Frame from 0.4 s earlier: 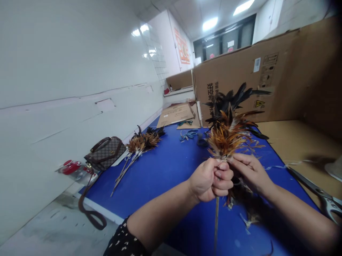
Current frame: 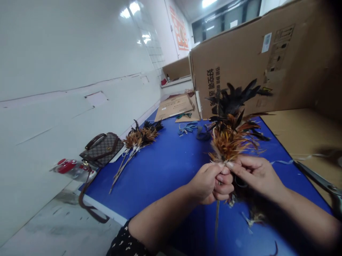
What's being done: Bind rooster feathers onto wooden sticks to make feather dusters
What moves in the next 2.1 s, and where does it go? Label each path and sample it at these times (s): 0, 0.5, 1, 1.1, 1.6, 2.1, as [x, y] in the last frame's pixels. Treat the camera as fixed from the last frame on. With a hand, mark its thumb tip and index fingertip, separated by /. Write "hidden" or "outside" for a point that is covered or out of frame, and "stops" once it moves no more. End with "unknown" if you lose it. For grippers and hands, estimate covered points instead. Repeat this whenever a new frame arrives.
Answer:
black and brown feather duster on a stick: [228, 144] [226, 141] [231, 133] [242, 127] [267, 123] [256, 129]
right hand: [226, 166]/[239, 178] [222, 162]/[234, 180] [228, 153]/[233, 169] [232, 150]/[235, 166] [246, 144]/[248, 158] [247, 154]/[251, 167]

